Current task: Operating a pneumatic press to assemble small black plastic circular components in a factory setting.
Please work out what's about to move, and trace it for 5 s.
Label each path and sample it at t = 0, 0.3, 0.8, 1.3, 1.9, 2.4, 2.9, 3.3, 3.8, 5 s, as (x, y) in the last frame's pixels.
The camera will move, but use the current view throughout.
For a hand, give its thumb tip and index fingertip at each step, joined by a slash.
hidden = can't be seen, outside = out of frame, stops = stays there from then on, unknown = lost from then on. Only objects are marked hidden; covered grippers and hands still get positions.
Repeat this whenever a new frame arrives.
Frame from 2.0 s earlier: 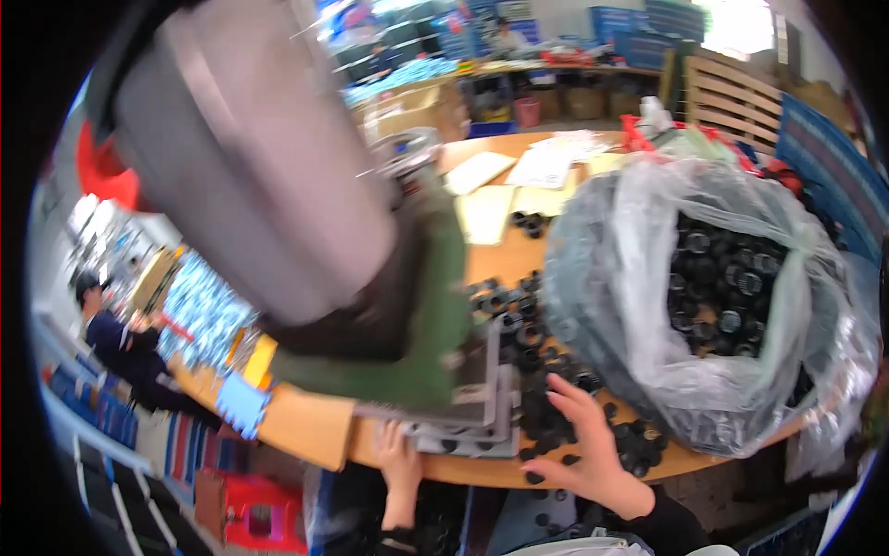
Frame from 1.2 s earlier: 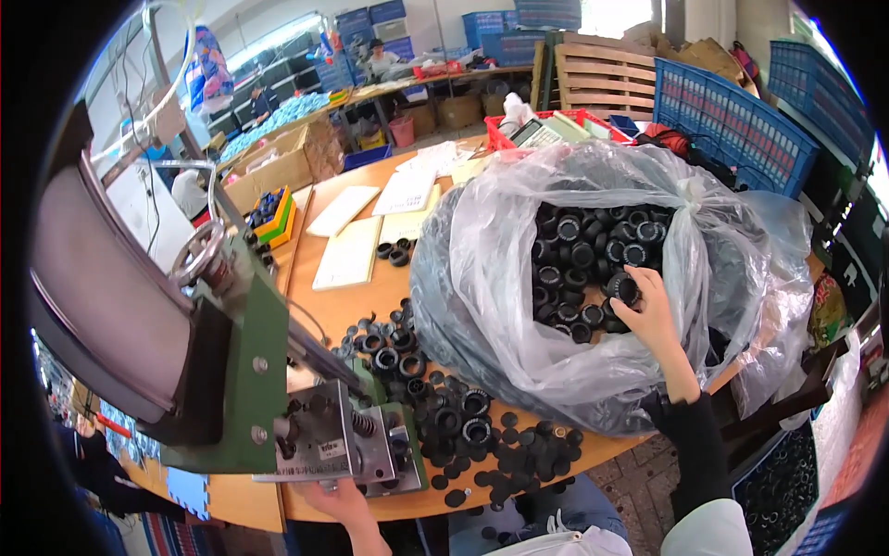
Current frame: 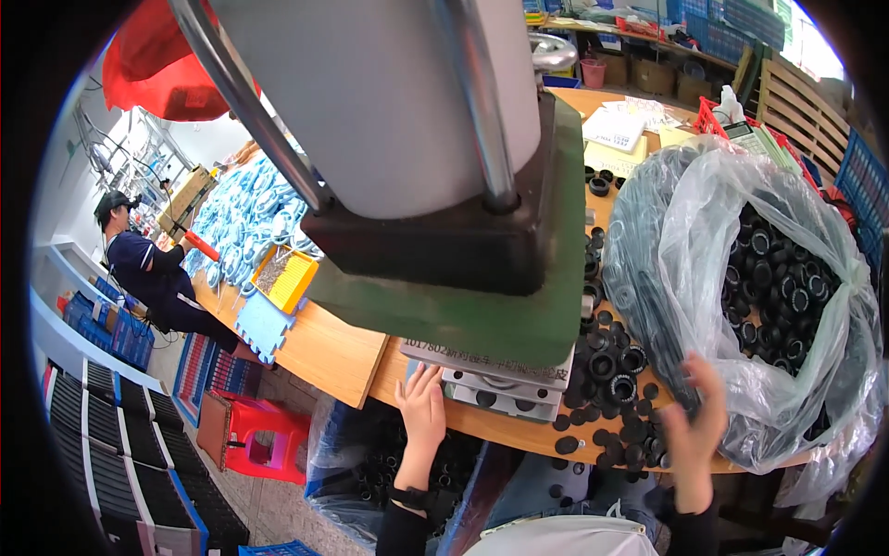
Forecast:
black plastic ring cap: hidden hidden (481, 381) (421, 433) hidden hidden hidden hidden hidden hidden
black plastic ring cap: hidden hidden (757, 336) (550, 379) (504, 378) (491, 381) (480, 384) (411, 448) hidden hidden
black plastic ring cap: hidden hidden hidden hidden hidden hidden (773, 320) (528, 387) (513, 380) hidden
left hand: (434, 386)/(439, 369) (460, 386)/(446, 365) (509, 365)/(484, 347) (433, 441)/(391, 427) (439, 384)/(426, 363) (473, 391)/(444, 361) (508, 373)/(473, 350) (428, 448)/(399, 439) (427, 426)/(396, 417) (454, 380)/(425, 348)
right hand: (660, 403)/(690, 362) (762, 337)/(772, 323) (752, 346)/(763, 340) (550, 399)/(562, 345) (507, 413)/(528, 348) (745, 345)/(754, 330) (768, 330)/(773, 320) (529, 401)/(535, 369) (492, 374)/(502, 353) (754, 332)/(760, 324)

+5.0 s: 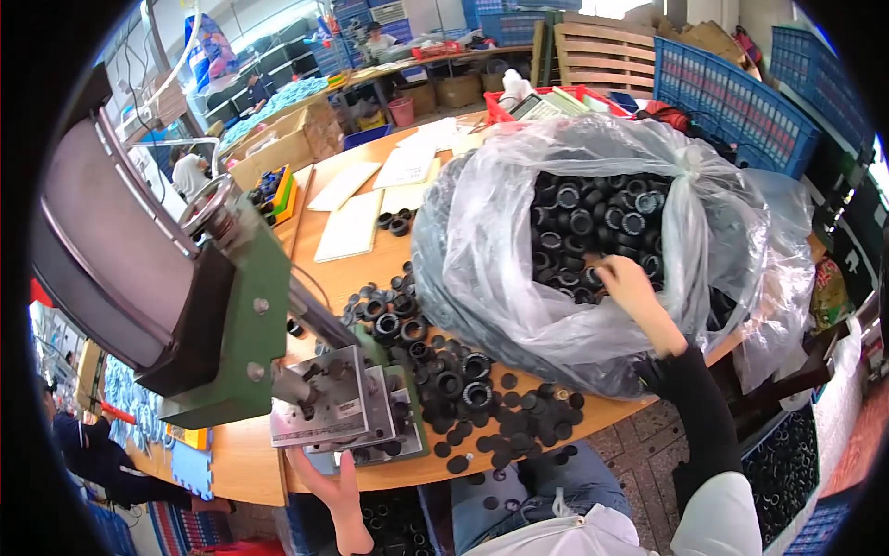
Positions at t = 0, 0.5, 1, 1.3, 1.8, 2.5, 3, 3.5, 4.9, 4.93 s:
black plastic ring cap: (594, 275) (560, 270) (367, 433) (362, 437) (353, 438) (342, 438) hidden hidden hidden hidden
black plastic ring cap: hidden hidden hidden hidden (604, 267) (571, 294) (395, 422) (382, 424) (347, 528) (351, 527)
left hand: (330, 452)/(295, 436) (341, 431)/(321, 425) (341, 527)/(316, 532) (341, 485)/(315, 475) (323, 466)/(318, 457) (356, 425)/(323, 423) (350, 525)/(322, 523) (330, 457)/(318, 442) (359, 520)/(339, 523) (363, 522)/(344, 525)
right hand: (594, 278)/(598, 267) (554, 291)/(558, 261) (358, 446)/(351, 411) (352, 448)/(349, 423) (586, 271)/(593, 261) (550, 334)/(550, 287) (353, 442)/(345, 409) (522, 345)/(529, 307) (380, 448)/(360, 426) (383, 449)/(364, 427)

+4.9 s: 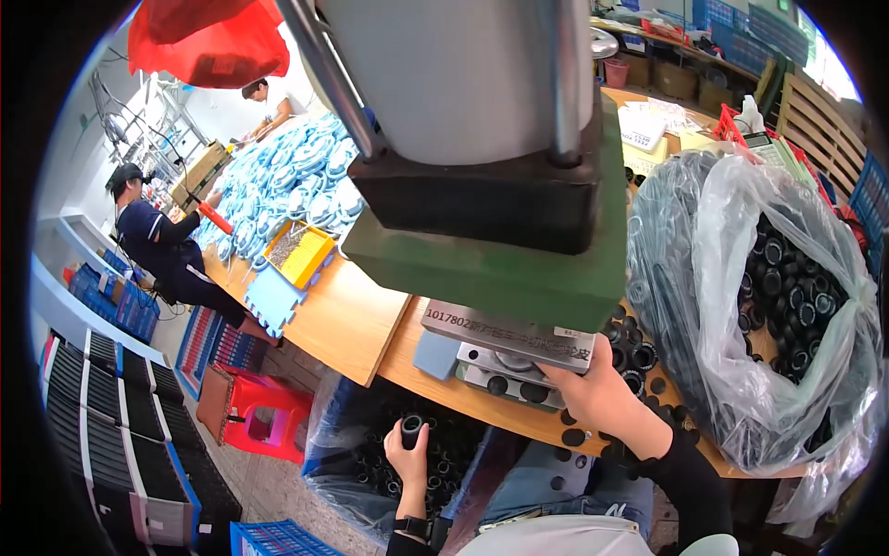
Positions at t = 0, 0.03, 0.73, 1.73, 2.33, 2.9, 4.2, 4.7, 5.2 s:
black plastic ring cap: (517, 360) (517, 360) (526, 360) hidden (487, 351) (418, 416) hidden hidden hidden
black plastic ring cap: hidden hidden hidden hidden (741, 313) (544, 362) hidden (490, 361) (414, 429)
black plastic ring cap: hidden hidden hidden hidden hidden hidden (746, 281) (767, 278) (543, 371)
left hand: (427, 427)/(404, 419) (427, 430)/(406, 422) (444, 437)/(425, 433) (429, 348)/(426, 325) (519, 338)/(493, 314) (434, 415)/(406, 407) (447, 368)/(433, 344) (521, 344)/(491, 322) (429, 428)/(397, 413)
right hand: (542, 386)/(535, 353) (543, 388)/(536, 357) (520, 355)/(534, 335) (750, 320)/(754, 315) (742, 324)/(748, 300) (546, 385)/(562, 336) (742, 296)/(748, 280) (756, 285)/(770, 269) (531, 388)/(554, 338)

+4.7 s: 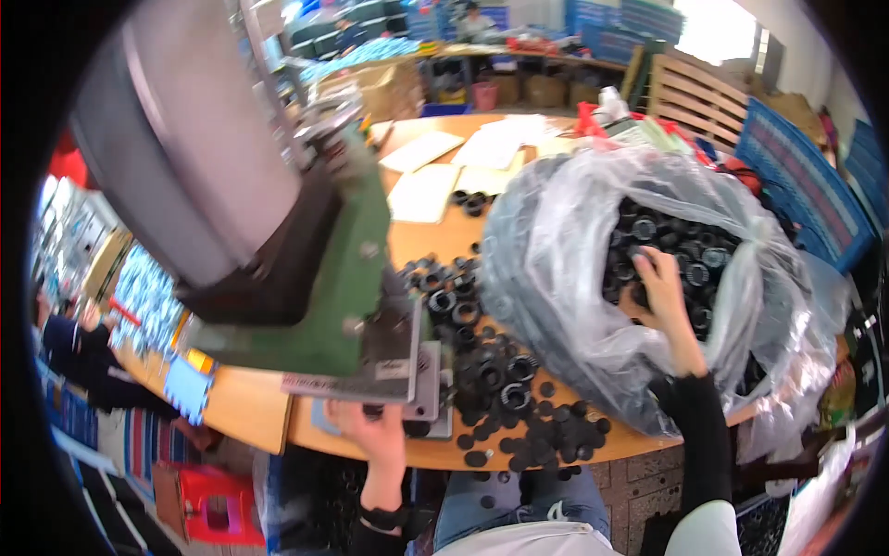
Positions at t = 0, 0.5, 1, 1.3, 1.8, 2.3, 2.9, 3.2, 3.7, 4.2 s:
black plastic ring cap: (372, 409) (337, 484) hidden hidden hidden hidden hidden hidden hidden hidden
black plastic ring cap: (643, 259) (414, 409) (404, 409) (396, 405) (382, 399) (371, 394) (349, 486) (348, 480) hidden hidden
black plastic ring cap: hidden hidden hidden hidden hidden (605, 273) (584, 334) (470, 383) (445, 391) (440, 375)
left hand: (397, 388)/(364, 374) (350, 481)/(318, 472) (345, 432)/(326, 418) (353, 409)/(344, 396) (368, 413)/(337, 390) (387, 382)/(356, 365) (362, 479)/(336, 473) (363, 480)/(332, 473) (350, 463)/(323, 453) (372, 405)/(363, 383)
right hand: (632, 270)/(645, 250) (409, 425)/(414, 378) (387, 407)/(391, 387) (409, 439)/(428, 383) (625, 299)/(634, 289) (593, 295)/(605, 276) (597, 346)/(585, 317) (441, 400)/(445, 372) (401, 399)/(407, 379) (520, 400)/(553, 357)

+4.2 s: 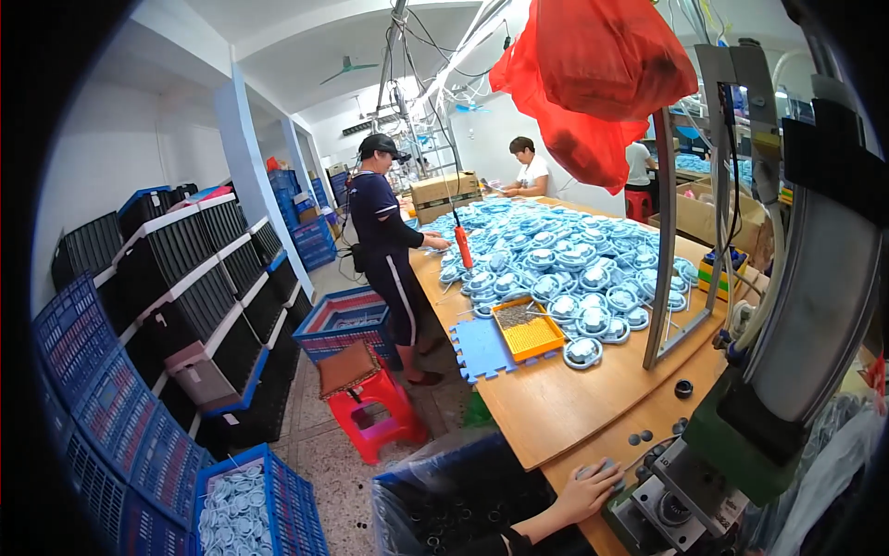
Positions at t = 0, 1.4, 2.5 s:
left hand: (611, 489)/(622, 469) (672, 508)/(661, 476) (556, 516)/(545, 492)
right hand: outside/(760, 549) outside/(773, 555) (669, 507)/(688, 493)

